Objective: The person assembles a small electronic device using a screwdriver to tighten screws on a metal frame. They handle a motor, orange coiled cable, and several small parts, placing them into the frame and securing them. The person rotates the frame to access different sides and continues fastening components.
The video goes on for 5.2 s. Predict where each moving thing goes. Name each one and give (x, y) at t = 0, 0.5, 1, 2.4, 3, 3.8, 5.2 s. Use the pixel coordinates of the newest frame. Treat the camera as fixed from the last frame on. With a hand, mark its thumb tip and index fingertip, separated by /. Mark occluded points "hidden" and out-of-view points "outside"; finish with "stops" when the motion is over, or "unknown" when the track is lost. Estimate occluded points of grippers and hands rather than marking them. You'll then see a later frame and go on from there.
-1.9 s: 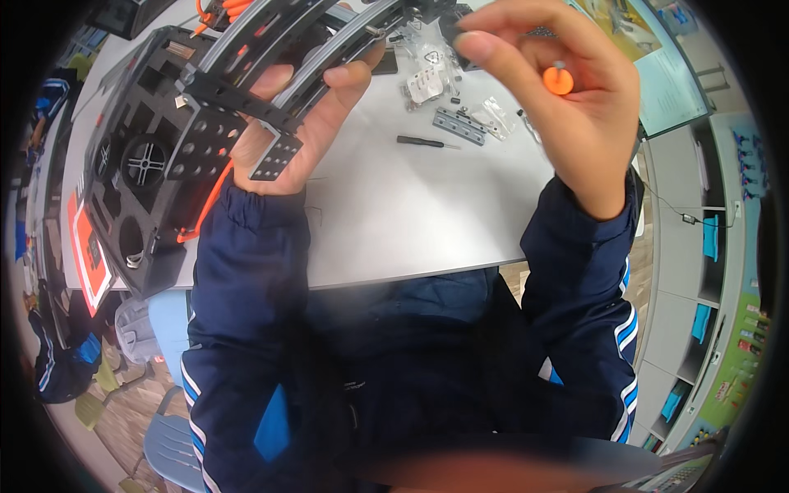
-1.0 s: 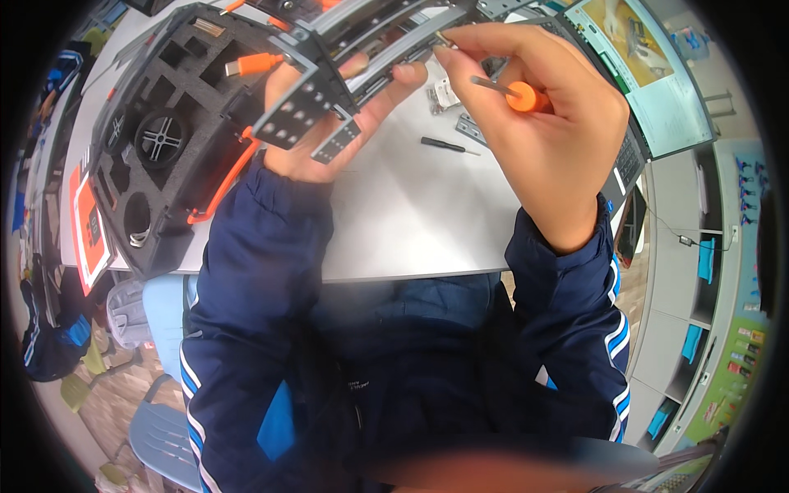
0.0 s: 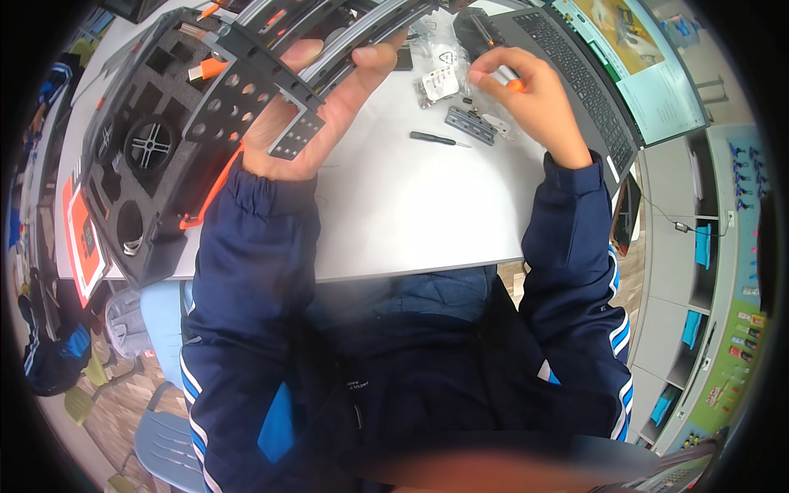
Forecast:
gray metal frame assembly with motor and orange coiled cable: (320, 27) (319, 32) (337, 22) (342, 28) (350, 22) stops
orange-handled screwdriver: (515, 86) (505, 82) (482, 83) (472, 92) (443, 87) (445, 91) (519, 63)
clear bag of screws with white label: (438, 84) (438, 84) (430, 86) (425, 97) (408, 96) (410, 92) (429, 97)
left hand: (307, 45)/outside (311, 43)/(312, 22) (319, 46)/(329, 27) (319, 47)/(330, 31) (325, 47)/(341, 18) (325, 47)/(342, 14) (315, 45)/(329, 14)
right hand: (475, 74)/(477, 64) (469, 81)/(470, 79) (438, 80)/(434, 72) (448, 103)/(445, 93) (429, 89)/(428, 85) (431, 92)/(426, 91) (440, 54)/(440, 27)

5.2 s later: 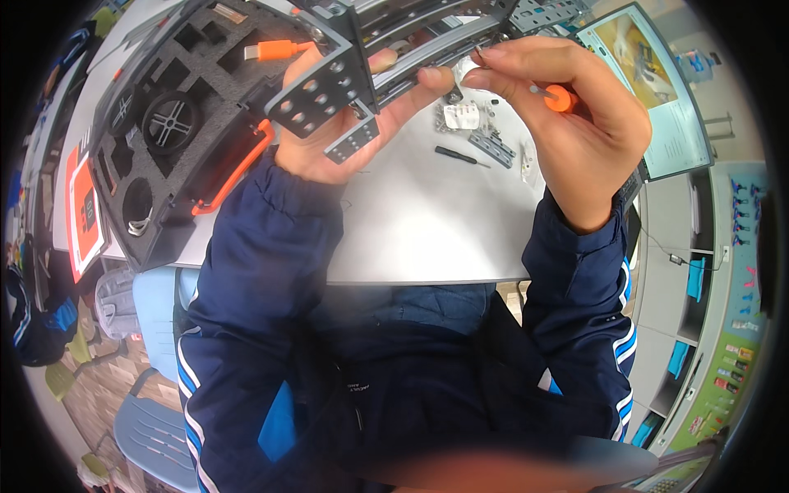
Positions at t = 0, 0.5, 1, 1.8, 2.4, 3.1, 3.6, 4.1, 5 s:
gray metal frame assembly with motor and orange coiled cable: (413, 31) (422, 30) (457, 49) (470, 68) (453, 61) (435, 47) (438, 46) (441, 40) (446, 43)
orange-handled screwdriver: (558, 99) (557, 82) (567, 76) (577, 89) (555, 78) (607, 103) (573, 143) (543, 142) (553, 145)
left hand: (373, 48)/(393, 20) (380, 47)/(415, 15) (351, 68)/(426, 54) (389, 58)/(426, 65) (377, 46)/(436, 30) (363, 45)/(435, 35) (367, 44)/(436, 40) (357, 33)/(433, 31) (373, 46)/(430, 52)
right hand: (486, 77)/(493, 54) (490, 64)/(497, 43) (469, 77)/(510, 13) (492, 76)/(540, 43) (475, 70)/(513, 11) (566, 81)/(594, 43) (549, 142)/(558, 95) (526, 136)/(546, 121) (537, 140)/(553, 126)

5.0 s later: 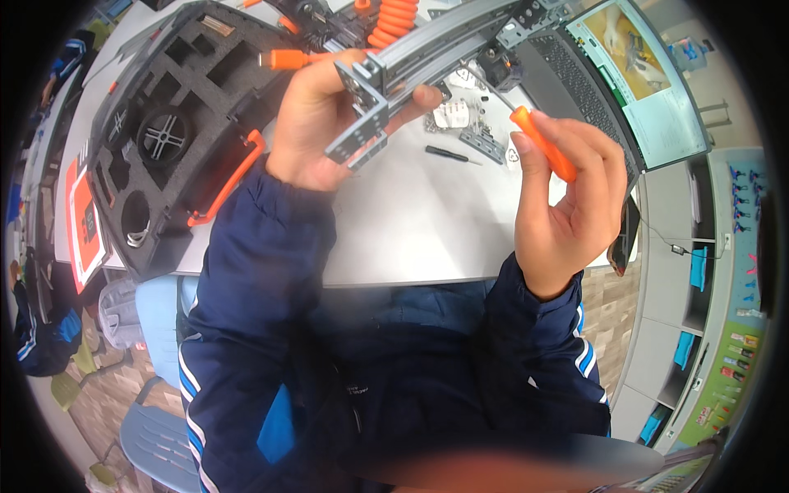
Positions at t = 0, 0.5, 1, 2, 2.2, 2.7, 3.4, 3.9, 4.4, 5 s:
orange-handled screwdriver: (540, 139) (518, 140) (520, 148) (514, 137) (519, 143) (519, 144) (522, 151) (524, 143) (511, 141) (503, 131)
left hand: (353, 51)/(410, 53) (359, 67)/(417, 53) (357, 64)/(418, 57) (360, 68)/(416, 53) (359, 64)/(416, 55) (354, 56)/(403, 57) (361, 71)/(414, 66) (354, 60)/(397, 61) (361, 71)/(406, 46) (365, 62)/(401, 60)
right hand: (524, 135)/(538, 119) (507, 136)/(525, 115) (498, 149)/(506, 137) (501, 141)/(520, 114) (503, 145)/(521, 120) (497, 132)/(516, 119) (513, 112)/(473, 113) (501, 138)/(527, 114) (512, 119)/(486, 134) (488, 126)/(500, 119)

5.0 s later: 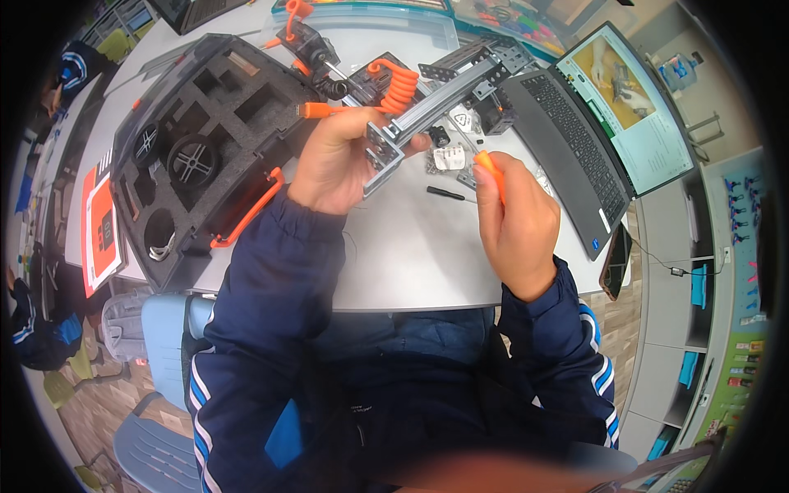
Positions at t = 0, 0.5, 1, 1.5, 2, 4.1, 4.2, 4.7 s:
gray metal frame assembly with motor and orange coiled cable: (428, 100) (429, 100) (431, 103) (440, 122) (443, 133) (415, 96) (404, 91) (368, 90)
orange-handled screwdriver: (491, 171) (495, 175) (483, 172) (484, 178) (487, 183) (477, 166) (468, 152) (568, 129)
left hand: (375, 113)/(405, 111) (375, 116)/(413, 105) (376, 121)/(418, 102) (399, 142)/(398, 73) (403, 163)/(386, 64) (367, 128)/(399, 74) (345, 120)/(399, 72) (326, 127)/(361, 52)
right hand: (478, 168)/(488, 161) (503, 142)/(479, 174) (464, 170)/(486, 174) (482, 153)/(480, 178) (462, 177)/(479, 172) (457, 149)/(454, 155) (461, 161)/(466, 158) (543, 91)/(524, 112)

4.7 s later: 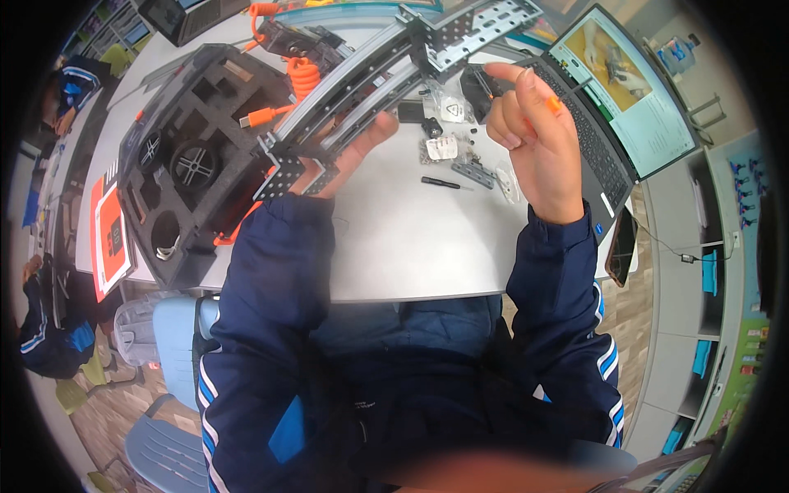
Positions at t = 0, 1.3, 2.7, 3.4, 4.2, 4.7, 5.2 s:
gray metal frame assembly with motor and orange coiled cable: (351, 86) (267, 102) (238, 135) (233, 133) (236, 137) (247, 136) (252, 135)
orange-handled screwdriver: (552, 107) (364, 7) (524, 89) (507, 131) (474, 137) (457, 147) (445, 158)
clear bag of screws with white label: (439, 149) (439, 149) (439, 149) (439, 149) (424, 147) (410, 161) (410, 164)
left hand: (312, 123)/(344, 51) (263, 135)/(296, 70) (185, 190)/(268, 106) (177, 198)/(254, 110) (186, 198)/(271, 110) (191, 189)/(292, 120) (194, 191)/(309, 120)
right hand: (524, 72)/(507, 95) (305, 13)/(290, 6) (479, 77)/(480, 87) (486, 136)/(493, 131) (447, 141)/(441, 137) (429, 163)/(440, 164) (433, 163)/(431, 157)

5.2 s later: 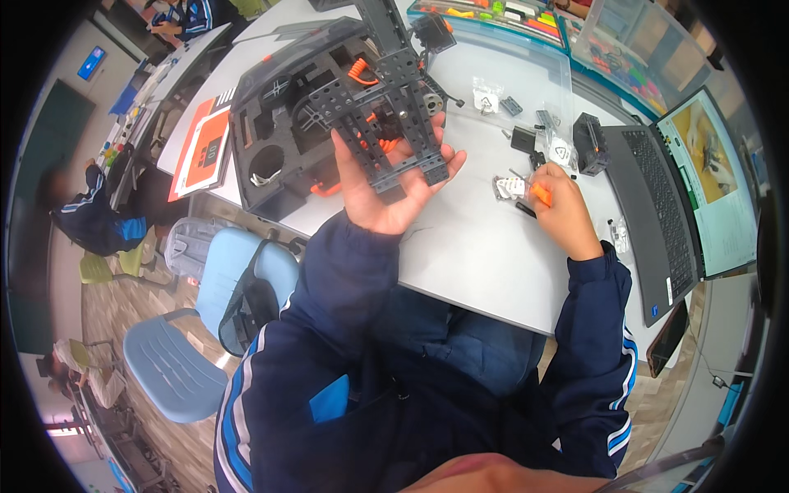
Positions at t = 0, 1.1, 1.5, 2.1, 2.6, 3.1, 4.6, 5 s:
gray metal frame assembly with motor and orange coiled cable: (382, 108) (391, 111) (389, 113) (375, 111) (368, 109) (362, 92) (360, 95) (366, 97)
orange-handled screwdriver: (541, 194) (549, 186) (548, 188) (563, 181) (568, 179) (568, 190) stops
clear bag of screws with white label: (509, 187) (519, 176) (521, 181) (535, 171) (542, 171) (539, 182) (549, 168) (546, 177)
left hand: (314, 135)/(435, 115) (325, 134)/(433, 111) (317, 135)/(438, 114) (310, 136)/(436, 114) (301, 133)/(424, 100) (298, 108)/(393, 69) stops
right hand: (530, 194)/(529, 189) (538, 185)/(542, 181) (544, 188)/(543, 186) (555, 178)/(557, 174) (560, 177)/(564, 168) (559, 194)/(558, 184) (565, 185)/(568, 182) (565, 188)/(567, 185)

